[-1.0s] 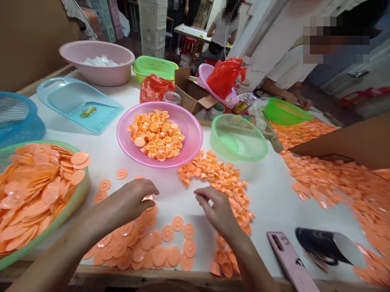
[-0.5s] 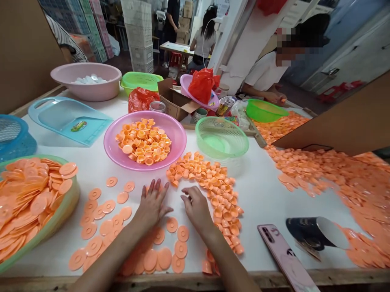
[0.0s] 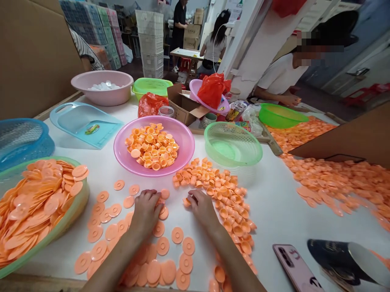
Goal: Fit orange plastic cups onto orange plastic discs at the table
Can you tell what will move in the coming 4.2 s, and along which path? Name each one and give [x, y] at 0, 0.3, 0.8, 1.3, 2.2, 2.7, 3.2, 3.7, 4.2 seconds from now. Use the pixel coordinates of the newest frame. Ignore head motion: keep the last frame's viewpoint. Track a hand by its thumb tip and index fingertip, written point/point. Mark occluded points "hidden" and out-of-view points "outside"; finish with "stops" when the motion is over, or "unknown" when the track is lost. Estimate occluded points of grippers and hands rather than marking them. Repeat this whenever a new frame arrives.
orange plastic cup: [186, 202] [185, 200] hidden hidden [177, 204] [177, 200] [195, 219] stops
orange plastic disc: [163, 213] [173, 195] hidden hidden [173, 205] [175, 202] [194, 221] stops
orange plastic cup: hidden hidden hidden hidden hidden hidden hidden [187, 191] [178, 192]
orange plastic disc: hidden hidden hidden hidden hidden hidden [169, 211] [179, 206] [178, 208]
left hand: [159, 202]/[162, 199] [171, 200]/[173, 197] unknown

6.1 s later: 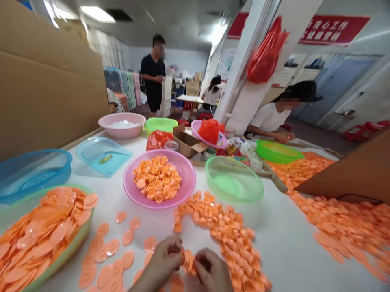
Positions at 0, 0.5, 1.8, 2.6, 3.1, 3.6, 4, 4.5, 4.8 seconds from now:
orange plastic cup: hidden [177, 228] [183, 251] [176, 239] hidden hidden hidden hidden hidden
orange plastic disc: hidden [160, 254] [180, 253] [175, 241] hidden hidden hidden hidden hidden
orange plastic cup: hidden hidden hidden hidden [190, 241] [193, 259] [191, 262] [187, 254] [187, 249]
orange plastic disc: hidden hidden hidden hidden [159, 253] [159, 253] [184, 254] [185, 253] [185, 250]
left hand: [190, 255]/[187, 255] [144, 178]/[142, 171] [178, 253]/[179, 256] [171, 233]/[172, 238] [148, 244]/[153, 241] [170, 246]/[176, 240] [181, 258]/[185, 252] [184, 257]/[186, 253] [182, 250]/[186, 254]

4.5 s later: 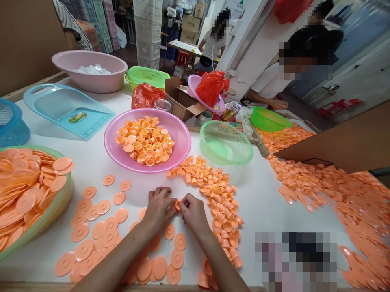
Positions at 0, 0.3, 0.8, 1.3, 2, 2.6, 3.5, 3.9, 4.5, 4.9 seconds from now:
orange plastic cup: hidden hidden hidden [200, 186] [175, 202] [172, 199] hidden hidden hidden hidden
orange plastic disc: hidden hidden hidden [164, 206] [170, 202] [170, 200] hidden hidden hidden hidden
orange plastic cup: hidden hidden hidden hidden hidden hidden hidden [188, 207] [169, 199] [167, 196]
orange plastic disc: hidden hidden hidden hidden hidden hidden [142, 219] [146, 210] [165, 200] [164, 196]
left hand: [176, 207]/[178, 204] [174, 203]/[178, 205] [174, 203]/[174, 208] [155, 158]/[154, 152] [170, 204]/[172, 198] [170, 203]/[173, 203] [141, 157]/[140, 153] [145, 208]/[147, 208] [164, 201]/[166, 199] [164, 196]/[165, 198]
right hand: [182, 203]/[182, 206] [183, 203]/[182, 207] [181, 203]/[179, 206] [206, 188]/[201, 188] [179, 199]/[178, 202] [177, 200]/[175, 202] [179, 185]/[177, 189] [191, 205]/[193, 215] [173, 197]/[175, 198] [170, 197]/[171, 198]

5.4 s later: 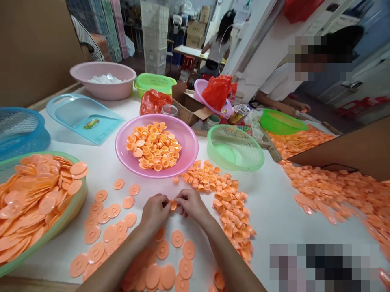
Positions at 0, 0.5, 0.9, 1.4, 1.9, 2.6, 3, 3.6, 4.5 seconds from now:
orange plastic cup: hidden [183, 199] [187, 210] [182, 204] [181, 205] hidden hidden hidden hidden
left hand: [168, 202]/[169, 208] [154, 208]/[158, 207] [179, 207]/[181, 205] [178, 205]/[179, 207] [175, 199]/[174, 205] [172, 237]/[175, 236] [174, 234]/[174, 238] [175, 226]/[171, 236] [180, 217]/[184, 213]
right hand: [176, 195]/[177, 198] [182, 198]/[185, 204] [190, 208]/[192, 207] [185, 204]/[185, 207] [189, 198]/[187, 201] [183, 234]/[183, 237] [181, 232]/[182, 236] [188, 226]/[183, 230] [207, 203]/[205, 209]

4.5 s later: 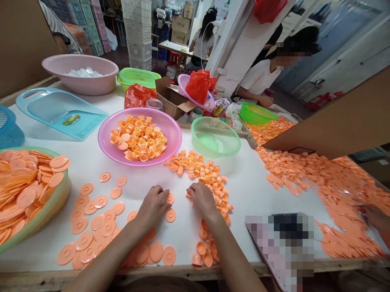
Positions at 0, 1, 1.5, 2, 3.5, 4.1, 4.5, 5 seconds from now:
orange plastic cup: [189, 194] [169, 198] [168, 195] [161, 168] hidden hidden hidden hidden
orange plastic disc: [169, 199] [167, 198] [167, 196] [160, 169] hidden hidden hidden hidden
orange plastic disc: [170, 216] [170, 216] [170, 216] [170, 216] [172, 208] hidden hidden hidden
orange plastic cup: hidden hidden hidden hidden hidden hidden [183, 184] [178, 196]
orange plastic disc: hidden hidden hidden hidden hidden [134, 216] [167, 202] [166, 204]
left hand: [167, 201]/[171, 197] [167, 198]/[169, 199] [164, 195]/[164, 199] [154, 169]/[154, 173] [170, 208]/[173, 212] [131, 212]/[140, 210] [167, 203]/[172, 194] [164, 207]/[168, 200]
right hand: [192, 188]/[191, 193] [171, 195]/[170, 200] [171, 193]/[170, 200] [191, 195]/[187, 191] [173, 212]/[169, 216] [193, 178]/[191, 172] [184, 187]/[183, 182] [178, 200]/[176, 196]

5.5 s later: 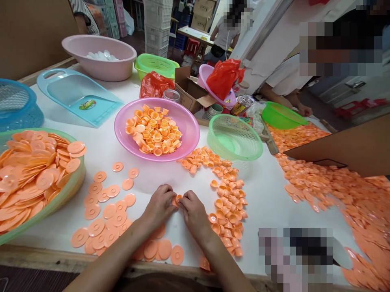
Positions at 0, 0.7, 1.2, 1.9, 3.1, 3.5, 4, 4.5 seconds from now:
orange plastic disc: hidden hidden [156, 236] [176, 202] hidden hidden hidden hidden
orange plastic cup: hidden hidden hidden hidden [193, 172] [199, 205] [181, 207] [186, 206]
orange plastic disc: hidden hidden hidden hidden [181, 263] [185, 233] [179, 210] [183, 210]
left hand: [174, 203]/[178, 200] [175, 199]/[179, 201] [147, 141]/[145, 133] [175, 204]/[175, 199] [157, 152]/[157, 147] [178, 232]/[182, 232] [177, 211]/[182, 206] [178, 210]/[180, 208]
right hand: [181, 201]/[177, 206] [177, 207]/[170, 206] [209, 184]/[207, 186] [182, 202]/[176, 202] [193, 172]/[193, 171] [200, 206]/[197, 209] [185, 213]/[177, 216] [189, 211]/[181, 212]

